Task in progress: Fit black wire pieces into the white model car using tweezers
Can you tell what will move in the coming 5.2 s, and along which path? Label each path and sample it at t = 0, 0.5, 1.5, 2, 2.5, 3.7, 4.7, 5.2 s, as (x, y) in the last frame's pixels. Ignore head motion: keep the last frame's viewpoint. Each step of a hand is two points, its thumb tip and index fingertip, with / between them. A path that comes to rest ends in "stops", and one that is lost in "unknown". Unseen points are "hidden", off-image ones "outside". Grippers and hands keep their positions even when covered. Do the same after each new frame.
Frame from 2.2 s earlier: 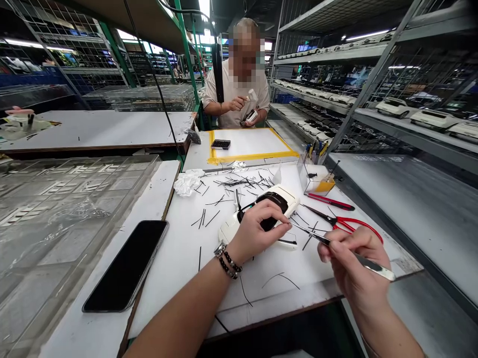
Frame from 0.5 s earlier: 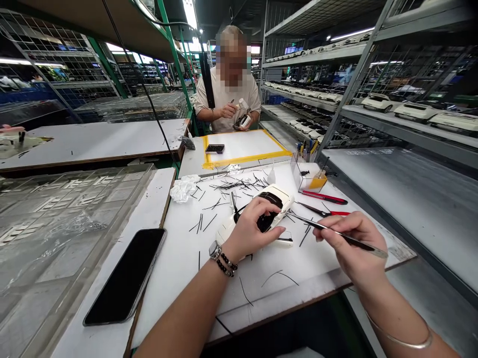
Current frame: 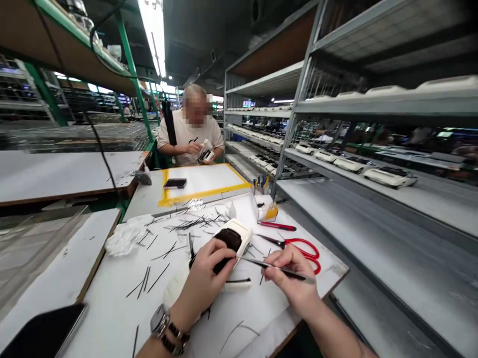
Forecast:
black and silver tweezers: (276, 268) (296, 272) (280, 269) stops
red-handled scissors: (291, 247) (291, 247) (297, 251) (314, 285) (294, 280) (306, 265) (285, 257) (285, 257)
small translucent glue bottle: (232, 211) (232, 211) (232, 211) (232, 211) (232, 211) (232, 211) (247, 201) (262, 235)
short black wire piece: (239, 258) (235, 260) (230, 270) (235, 268) (235, 268) (238, 266) (231, 257) (227, 259)
left hand: (232, 259)/(236, 260) (232, 259)/(232, 263) (232, 271)/(229, 274) (233, 275)/(233, 276) (231, 276)/(233, 274) (230, 277)/(220, 295) (222, 255)/(220, 285) (218, 251)/(214, 282)
right hand: (267, 271)/(277, 269) (288, 266)/(292, 274) (305, 260)/(308, 256) (309, 292)/(314, 297) (284, 288)/(294, 296) (300, 273)/(304, 275) (243, 199)/(252, 202) (253, 229)/(256, 234)

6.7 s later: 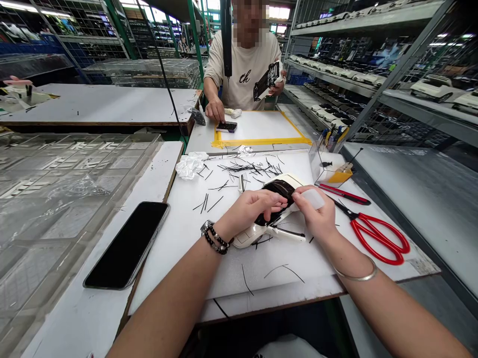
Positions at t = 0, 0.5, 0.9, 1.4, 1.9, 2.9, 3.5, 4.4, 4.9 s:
black and silver tweezers: (333, 234) (333, 234) (333, 234) (333, 234) (333, 234) (359, 205) (326, 213) (321, 220) (321, 222)
small translucent glue bottle: (312, 200) (315, 198) (349, 164) (294, 161) stops
short black wire piece: (288, 205) (288, 204) (288, 205) (288, 213) (288, 215) (291, 216) (291, 212) (282, 214) (283, 214)
left hand: (283, 194)/(272, 222) (284, 194)/(272, 222) (282, 193)/(270, 222) (288, 205)/(271, 228) (289, 210)/(271, 230) (289, 208)/(271, 230) (285, 205)/(277, 226) (294, 233)/(277, 224) (300, 236)/(274, 223)
right hand: (295, 195)/(295, 198) (297, 194)/(297, 196) (344, 158)/(339, 159) (287, 150)/(290, 151) (298, 163)/(304, 154) (337, 201)/(347, 205) (311, 208)/(317, 213) (301, 214)/(312, 220) (302, 216)/(312, 221)

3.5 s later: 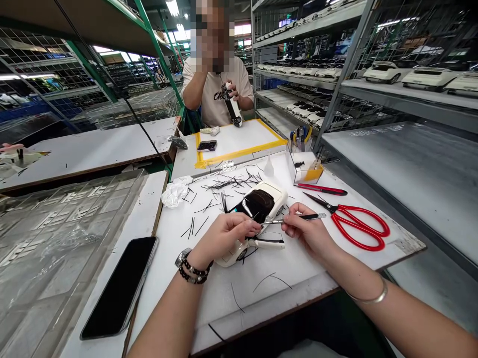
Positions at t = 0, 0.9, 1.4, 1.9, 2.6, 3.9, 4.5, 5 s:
black and silver tweezers: (295, 219) (294, 225) (295, 226) (293, 227) (260, 205) (272, 210) (267, 209) (272, 208)
left hand: (253, 221)/(254, 240) (271, 243)/(259, 236) (278, 245)/(258, 235) (277, 244)/(259, 234) (269, 246)/(257, 241) stops
right hand: (283, 216)/(293, 218) (279, 222)/(290, 225) (281, 224)/(290, 226) (279, 225)/(289, 228) (262, 215)/(259, 211) (266, 215)/(271, 213) (265, 214)/(266, 211) (267, 214)/(270, 211)

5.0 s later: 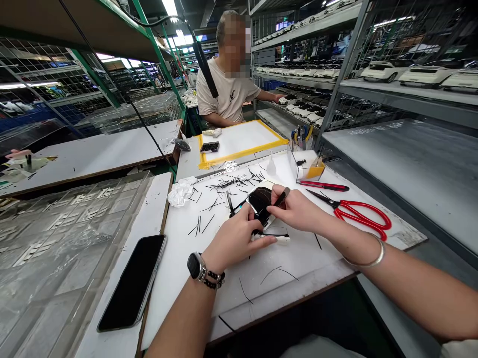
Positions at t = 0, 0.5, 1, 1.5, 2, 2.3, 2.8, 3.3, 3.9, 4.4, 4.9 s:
black and silver tweezers: (277, 203) (279, 204) (278, 204) (275, 207) (284, 194) (292, 195) (325, 156) (382, 157) (305, 202) (309, 202) (402, 152)
thin black applicator stick: hidden hidden hidden hidden hidden hidden (344, 143) (350, 146) (285, 196) (287, 194) (356, 152)
left hand: (275, 239)/(263, 236) (275, 239)/(263, 236) (275, 238)/(263, 235) (276, 239)/(263, 235) (276, 239)/(263, 235) (275, 239)/(263, 235) (249, 210)/(247, 213) (243, 206)/(241, 212) (242, 205)/(240, 212) (268, 234)/(256, 202) (270, 216)/(259, 191)
right hand: (272, 209)/(275, 206) (272, 209)/(275, 206) (271, 210)/(276, 207) (270, 212)/(272, 209) (273, 203)/(279, 201) (278, 200)/(284, 198) (320, 154)/(321, 142) (322, 168)/(323, 171) (280, 202)/(285, 199) (284, 199)/(289, 196) (366, 144)/(377, 141)

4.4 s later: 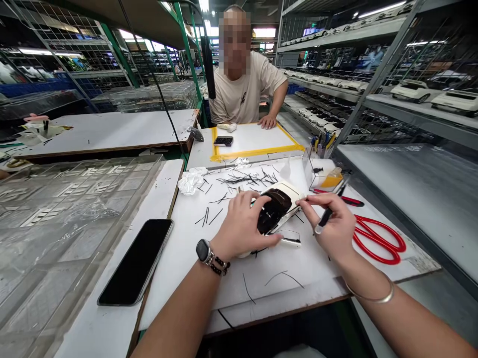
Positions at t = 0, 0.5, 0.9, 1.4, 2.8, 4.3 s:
black and silver tweezers: (329, 210) (438, 174) (382, 151) (337, 166) (310, 253) (259, 192)
white model car: (270, 213) (277, 208) (282, 203) (284, 205) (247, 230) (259, 215)
thin black applicator stick: (306, 199) (381, 168) (360, 148) (320, 167) hidden hidden
left hand: (279, 236)/(271, 202) (282, 219)/(273, 191) (289, 218)/(272, 197) (290, 220)/(274, 197) (248, 250)/(223, 228) (231, 223)/(229, 198)
right hand: (302, 204)/(308, 201) (399, 160)/(410, 159) (371, 146)/(372, 143) (319, 168)/(320, 161) (325, 260)/(293, 242) (248, 204)/(254, 201)

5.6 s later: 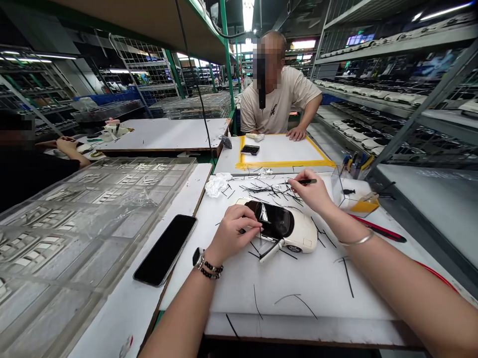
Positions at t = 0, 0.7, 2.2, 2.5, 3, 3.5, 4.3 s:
black and silver tweezers: (302, 182) (302, 186) (306, 202) (303, 208) stops
short black wire piece: hidden hidden (267, 210) (263, 218) (259, 225) (260, 225) (262, 220)
left hand: (260, 226)/(263, 228) (260, 226)/(264, 228) (267, 234)/(262, 233) (263, 230)/(261, 231) stops
right hand: (288, 180)/(296, 182) (292, 186)/(300, 186) (294, 200)/(304, 203) (296, 203)/(307, 207) (292, 209)/(304, 212) unknown

